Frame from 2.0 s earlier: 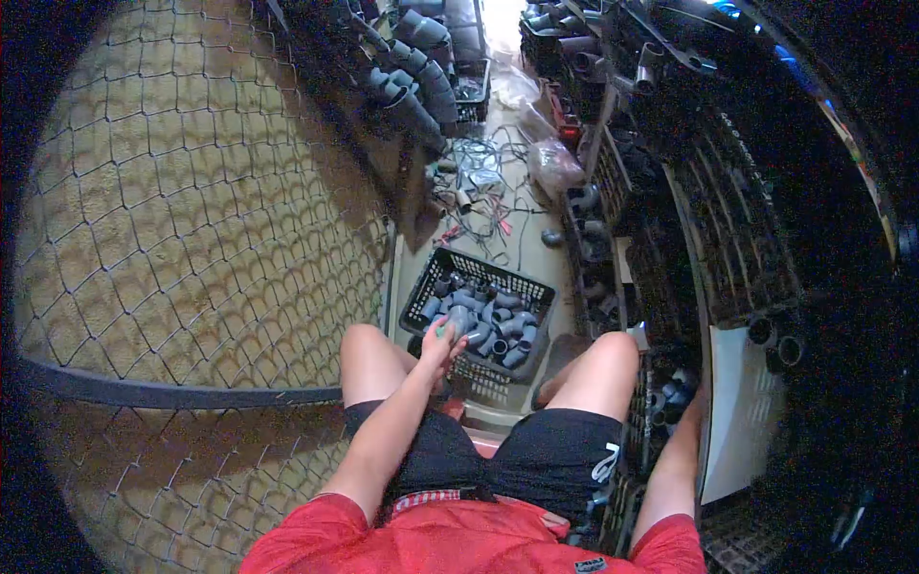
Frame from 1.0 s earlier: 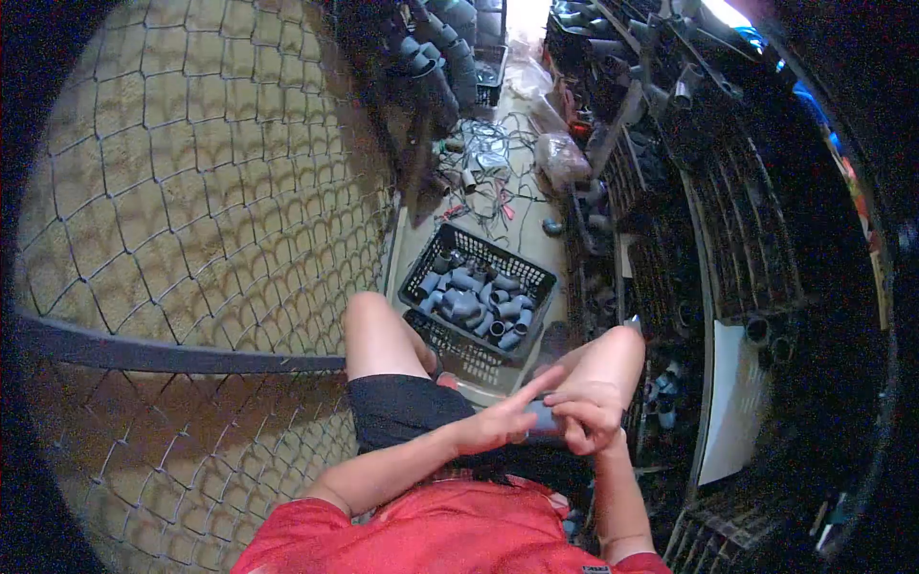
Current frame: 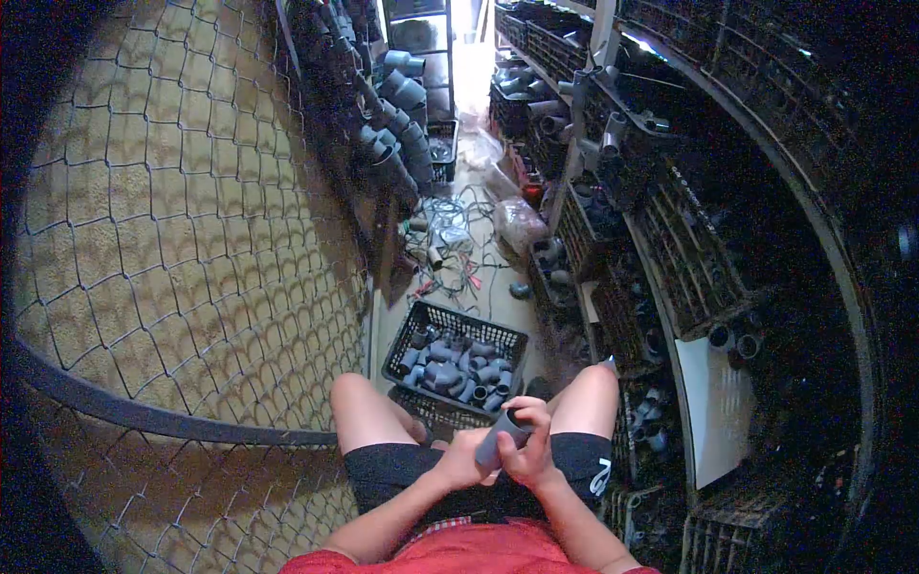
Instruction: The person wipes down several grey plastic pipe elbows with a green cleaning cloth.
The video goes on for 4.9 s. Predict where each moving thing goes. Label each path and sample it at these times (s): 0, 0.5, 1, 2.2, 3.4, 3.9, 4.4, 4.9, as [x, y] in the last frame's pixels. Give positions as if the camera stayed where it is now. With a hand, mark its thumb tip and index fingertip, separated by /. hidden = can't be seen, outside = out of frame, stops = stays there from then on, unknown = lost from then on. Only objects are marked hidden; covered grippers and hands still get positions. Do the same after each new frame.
green cleaning cloth: [482, 399] [469, 397] [461, 396] [462, 393] [508, 397] [508, 392] [509, 386] [509, 379]
grey plastic pipe elbow: [501, 439] [504, 450] [443, 375] hidden hidden hidden hidden hidden
grey plastic pipe elbow: [747, 346] [747, 346] [747, 346] [757, 367] [615, 416] [537, 416] [531, 409] [518, 408]
left hand: [498, 466]/[506, 439] [512, 461]/[514, 441] [457, 383]/[461, 394] [461, 386]/[463, 383] [513, 420]/[510, 391] [521, 444]/[539, 422] [527, 447]/[527, 425] [518, 430]/[509, 393]
right hand: [501, 431]/[519, 413] [508, 441]/[515, 424] [745, 385]/[767, 376] [771, 385]/[775, 374] [656, 402]/[638, 391] [571, 406]/[558, 391] [527, 388]/[541, 374] [531, 392]/[508, 384]

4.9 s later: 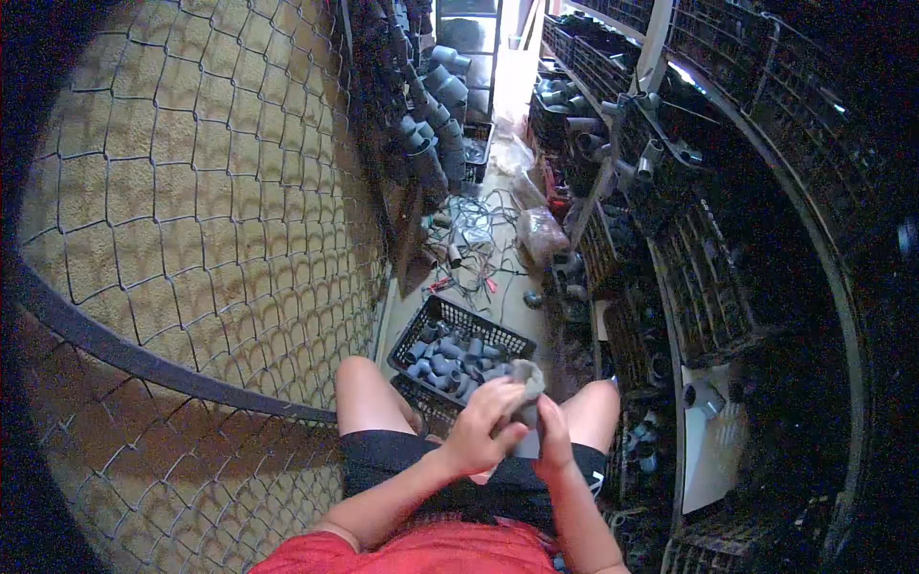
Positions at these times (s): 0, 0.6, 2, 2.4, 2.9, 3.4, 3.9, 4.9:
green cleaning cloth: [526, 379] hidden [494, 400] [459, 392] [516, 395] [518, 441] [490, 414] [492, 437]
grey plastic pipe elbow: [528, 409] [514, 420] [511, 401] hidden hidden hidden hidden hidden
grey plastic pipe elbow: [702, 397] [702, 397] [702, 397] [707, 398] [670, 438] [529, 430] [507, 432] hidden
left hand: [528, 429]/[524, 392] [515, 443]/[508, 429] [505, 410]/[498, 405] [451, 366]/[452, 378] [517, 413]/[514, 395] [521, 466]/[528, 428] [501, 449]/[508, 416] [507, 476]/[498, 464]
right hand: [543, 395]/[521, 385] [525, 398]/[511, 402] [558, 394]/[555, 375] [698, 396]/[720, 378] [696, 428]/[673, 420] [509, 436]/[529, 413] [532, 421]/[514, 398] [500, 429]/[497, 406]

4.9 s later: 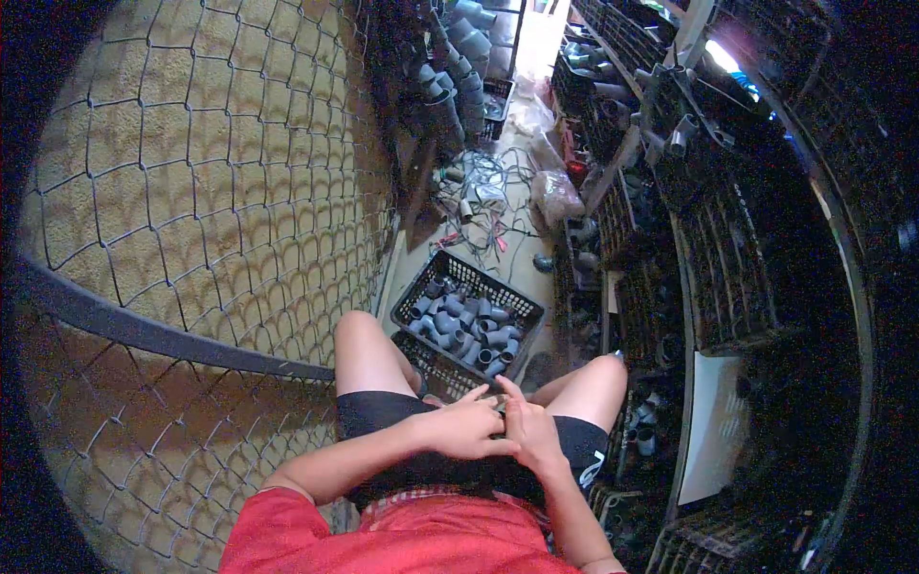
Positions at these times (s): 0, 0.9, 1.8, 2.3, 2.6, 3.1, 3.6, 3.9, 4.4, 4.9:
green cleaning cloth: [498, 408] [497, 407] [512, 387] [517, 380] [502, 371] [511, 383] [518, 392] [455, 334] [467, 338] [469, 340]
grey plastic pipe elbow: hidden [536, 384] [537, 365] [497, 414] [501, 407] [509, 394] [530, 425] hidden hidden hidden
left hand: [512, 452]/[502, 436] [518, 426]/[509, 402] [508, 389]/[513, 336] [504, 380]/[510, 359] [510, 386]/[495, 385] [511, 383]/[499, 391] [518, 406]/[501, 403] [452, 319]/[447, 336] [468, 324]/[465, 333] [465, 328]/[465, 336]
right hand: [508, 401]/[506, 375] [581, 371]/[546, 366] [551, 372]/[538, 356] [500, 385]/[485, 377] [514, 383]/[506, 371] [515, 384]/[503, 381] [535, 402]/[522, 393] [770, 420]/[785, 421] [754, 447]/[770, 447] [758, 454]/[773, 468]

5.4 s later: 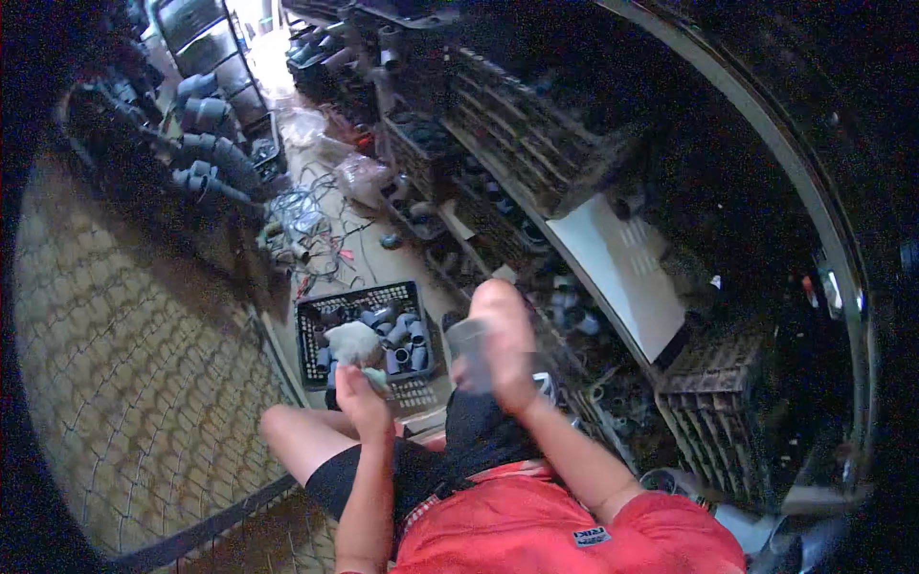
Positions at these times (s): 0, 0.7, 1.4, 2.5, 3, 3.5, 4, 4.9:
green cleaning cloth: [355, 350] [338, 418] hidden [374, 394] [398, 404] [409, 417] [397, 427] [343, 357]
grey plastic pipe elbow: [471, 353] [391, 422] [413, 445] [402, 416] [411, 372] [415, 407] [405, 419] hidden
left hand: [350, 365]/[359, 356] [345, 420]/[356, 418] [424, 453]/[397, 402] [384, 398]/[365, 369] [405, 422]/[391, 376] [412, 430]/[398, 399] [418, 426]/[407, 410] [348, 358]/[350, 354]
right hand: [497, 326]/[487, 305] [370, 390]/[346, 390] [397, 427]/[370, 400] [400, 380]/[391, 376] [436, 346]/[410, 351] [405, 365]/[402, 356] [395, 385]/[397, 391] [657, 251]/[680, 238]

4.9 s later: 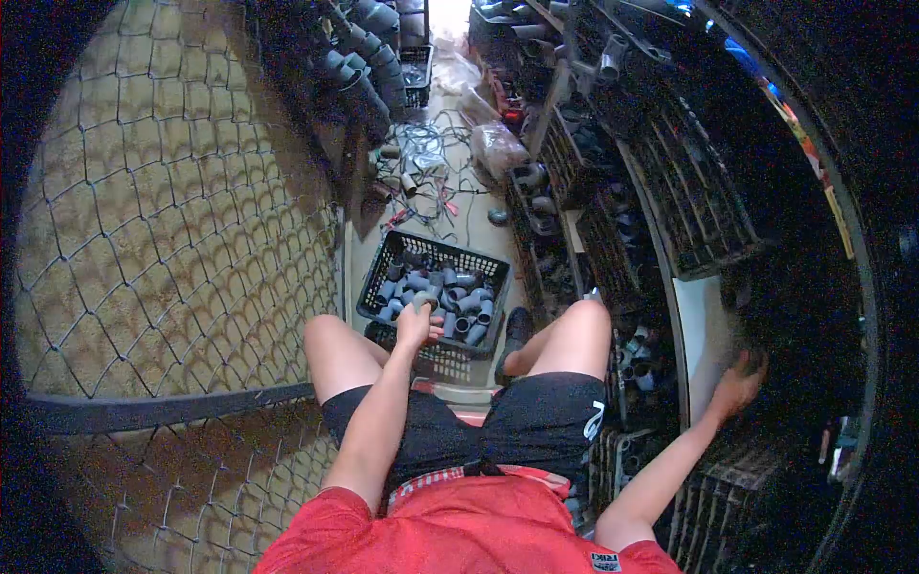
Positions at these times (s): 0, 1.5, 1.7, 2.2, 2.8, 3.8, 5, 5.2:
green cleaning cloth: [424, 301] [484, 390] [468, 377] [471, 398] [496, 383] [474, 406] hidden hidden
grey plastic pipe elbow: [751, 362] [505, 418] [505, 416] [484, 402] [511, 350] [489, 361] [487, 404] [495, 369]
left hand: [429, 305]/[431, 302] [495, 429]/[495, 407] [489, 415]/[483, 407] [496, 439]/[500, 414] [505, 421]/[502, 406] [470, 372]/[471, 332] [493, 408]/[491, 397] [490, 381]/[490, 386]
right hand: [739, 349]/[759, 347] [493, 382]/[472, 381] [502, 378]/[477, 380] [491, 391]/[482, 379] [520, 352]/[500, 340] [546, 336]/[507, 324] [498, 358]/[494, 379] [545, 348]/[539, 349]

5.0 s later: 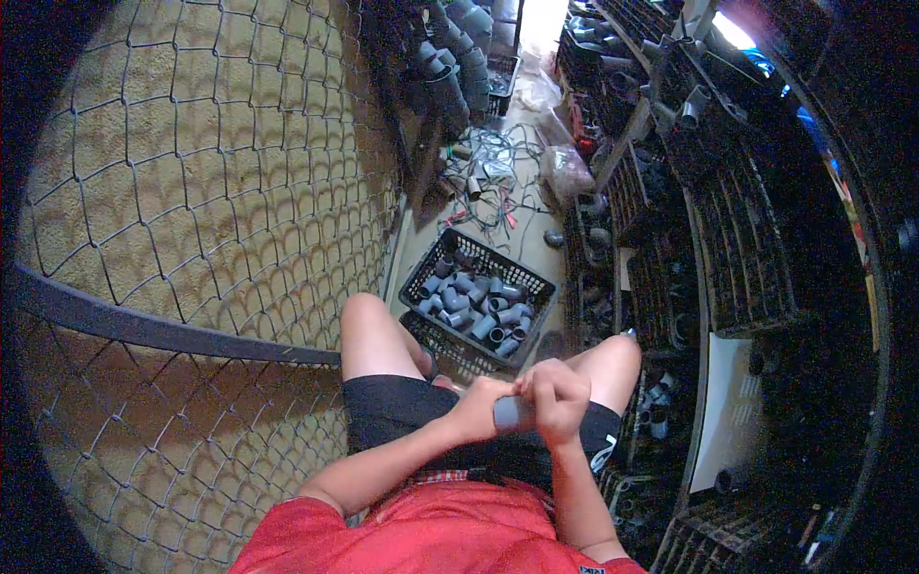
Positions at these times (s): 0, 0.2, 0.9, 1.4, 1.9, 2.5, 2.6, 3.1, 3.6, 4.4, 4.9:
green cleaning cloth: hidden hidden [492, 343] [500, 347] [542, 380] [515, 393] [516, 392] [520, 388] [525, 384] [523, 343] [535, 389]
grey plastic pipe elbow: [514, 410] [526, 381] hidden hidden hidden hidden hidden hidden hidden hidden hidden
grey plastic pipe elbow: [729, 481] [729, 481] [736, 462] [741, 448] [566, 399] [551, 378] [549, 378] [551, 395] [534, 404] [527, 380] [542, 388]
left hand: [517, 417]/[518, 405] [518, 391]/[516, 397] [504, 341]/[498, 352] [501, 329]/[499, 323] [539, 408]/[539, 389] [526, 413]/[538, 382] [528, 422]/[536, 392] [505, 401]/[515, 380] [512, 383]/[512, 375] [524, 352]/[522, 310] [527, 399]/[548, 363]
right hand: [538, 368]/[528, 388] [584, 368]/[578, 368] [758, 426]/[775, 423] [745, 440]/[773, 434] [603, 374]/[582, 377] [580, 360]/[569, 357] [577, 360]/[567, 357] [581, 382]/[557, 360] [530, 397]/[533, 355] [554, 359]/[530, 342] [561, 349]/[548, 343]

